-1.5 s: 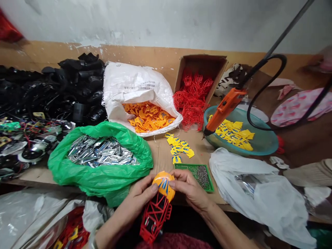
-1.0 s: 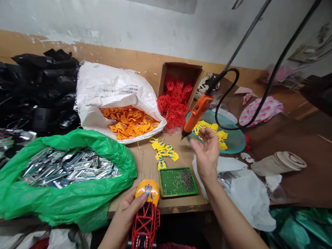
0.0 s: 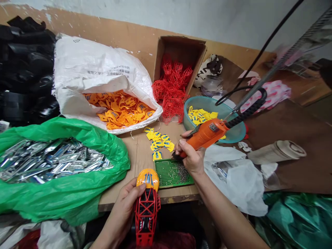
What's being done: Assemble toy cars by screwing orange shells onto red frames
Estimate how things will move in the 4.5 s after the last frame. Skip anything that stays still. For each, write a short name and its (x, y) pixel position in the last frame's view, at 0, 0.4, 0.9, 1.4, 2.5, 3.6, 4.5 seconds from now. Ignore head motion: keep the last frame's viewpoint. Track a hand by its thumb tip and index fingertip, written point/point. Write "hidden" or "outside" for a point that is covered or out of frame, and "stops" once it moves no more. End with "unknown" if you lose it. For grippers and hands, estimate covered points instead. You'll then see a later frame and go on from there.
toy car with red frame and orange shell: (147, 205) (146, 207) (146, 208) (146, 208) (146, 208) (146, 212) (148, 217)
orange electric screwdriver: (205, 136) (199, 136) (199, 138) (200, 137) (200, 138) (192, 149) (200, 165)
left hand: (148, 182)/(151, 180) (148, 182)/(151, 181) (148, 183)/(147, 181) (147, 181)/(146, 179) (147, 182)/(146, 178) (150, 188)/(148, 183) (153, 190)/(150, 184)
right hand: (181, 140)/(184, 136) (177, 140)/(181, 137) (177, 141)/(180, 138) (178, 140)/(182, 136) (177, 142)/(181, 138) (165, 155)/(166, 146) (160, 169)/(164, 158)

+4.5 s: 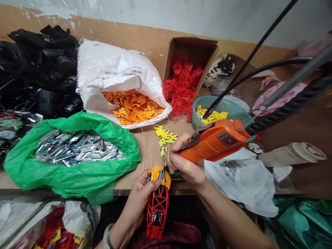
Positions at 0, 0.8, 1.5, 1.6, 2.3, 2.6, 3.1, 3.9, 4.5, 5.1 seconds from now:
orange electric screwdriver: (211, 143) (224, 149) (246, 145) (251, 146) (233, 156) (232, 156) (225, 145) (217, 145) (243, 139) (216, 147)
right hand: (172, 156)/(175, 148) (196, 152)/(198, 146) (209, 150)/(209, 143) (210, 153)/(211, 145) (191, 167)/(192, 159) (189, 168)/(190, 159) (197, 149)/(200, 144) (191, 148)/(194, 144) (205, 143)/(207, 137) (182, 158)/(180, 149)

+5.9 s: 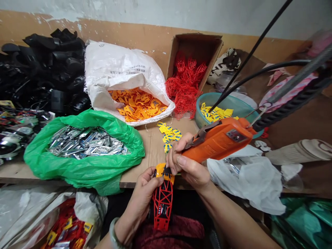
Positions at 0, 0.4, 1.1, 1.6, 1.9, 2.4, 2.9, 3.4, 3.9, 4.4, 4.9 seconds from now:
toy car with red frame and orange shell: (164, 196) (164, 184) (172, 181) (177, 178) (177, 182) (177, 185) (176, 186) (165, 185) (158, 181) (160, 181) (164, 183)
orange electric screwdriver: (215, 142) (219, 119) (223, 88) stops
small chrome trim piece: hidden hidden hidden (232, 163) (235, 164) (242, 165) (203, 168) (178, 177) (171, 177) (180, 163) (178, 165)
right hand: (178, 157)/(182, 150) (189, 128)/(187, 123) (229, 159)/(226, 152) (233, 166)/(230, 158) (233, 165)/(231, 162) (235, 164)/(237, 162) (205, 168)/(202, 160) (175, 180)/(170, 170) (171, 180)/(168, 172) (182, 168)/(179, 162) (181, 171)/(179, 164)

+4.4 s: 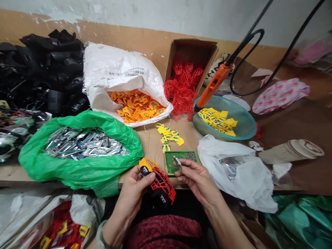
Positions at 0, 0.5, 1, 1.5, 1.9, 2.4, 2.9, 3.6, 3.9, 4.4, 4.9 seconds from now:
orange electric screwdriver: (213, 85) (213, 85) (213, 85) (213, 85) (213, 85) (213, 85) (213, 85) (213, 85) (213, 85) (213, 85) (215, 93)
small chrome trim piece: (177, 163) (175, 165) (165, 179) (162, 180) (163, 180) (163, 179) (162, 180) (159, 181) (160, 177) (159, 180) (159, 180)
left hand: (156, 173)/(152, 166) (161, 175)/(155, 168) (162, 176)/(155, 167) (163, 177)/(155, 171) (163, 175)/(157, 171) (161, 176)/(156, 171) (161, 176)/(156, 172) (160, 172)/(156, 167) (163, 175)/(161, 167) (163, 184)/(160, 170) (164, 179)/(161, 170)
right hand: (179, 168)/(177, 162) (178, 170)/(176, 164) (168, 184)/(163, 178) (166, 186)/(159, 180) (164, 186)/(159, 181) (165, 185)/(160, 179) (163, 185)/(160, 180) (164, 180)/(161, 170) (163, 181)/(162, 170) (168, 176)/(163, 169) (194, 104)/(204, 96)

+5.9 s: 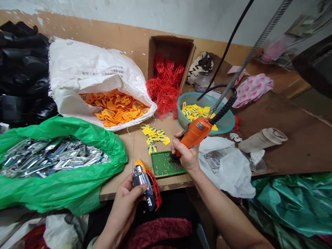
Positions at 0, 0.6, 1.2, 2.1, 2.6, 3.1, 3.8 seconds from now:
orange electric screwdriver: (193, 136) (193, 137) (182, 140) (172, 144) (172, 148) (189, 143) (200, 140)
right hand: (173, 140)/(177, 136) (174, 142)/(177, 138) (163, 146)/(164, 140) (151, 155)/(153, 144) (148, 159)/(152, 149) unknown

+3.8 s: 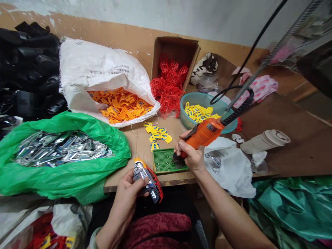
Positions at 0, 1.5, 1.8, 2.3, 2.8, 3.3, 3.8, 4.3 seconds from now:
toy car with red frame and orange shell: (148, 181) (148, 178) (149, 178) (149, 178) (149, 178) (135, 177) (115, 196) (94, 209)
orange electric screwdriver: (201, 136) (201, 140) (196, 141) (195, 142) (185, 142) (181, 110) (180, 81) (180, 81)
small chrome trim piece: (146, 178) (147, 177) (148, 177) (148, 177) (148, 177) (127, 186) hidden hidden
left hand: (150, 177)/(145, 172) (150, 172)/(148, 169) (151, 172)/(149, 168) (151, 173)/(149, 170) (152, 171)/(148, 170) (126, 180)/(132, 166) (107, 188)/(119, 175) (85, 207)/(98, 192)
right hand: (180, 142)/(182, 137) (168, 157)/(168, 147) (164, 157)/(166, 149) (161, 160)/(164, 152) (154, 163)/(158, 155) (163, 139)/(172, 123) (123, 182)/(122, 170) (97, 157)/(93, 158)

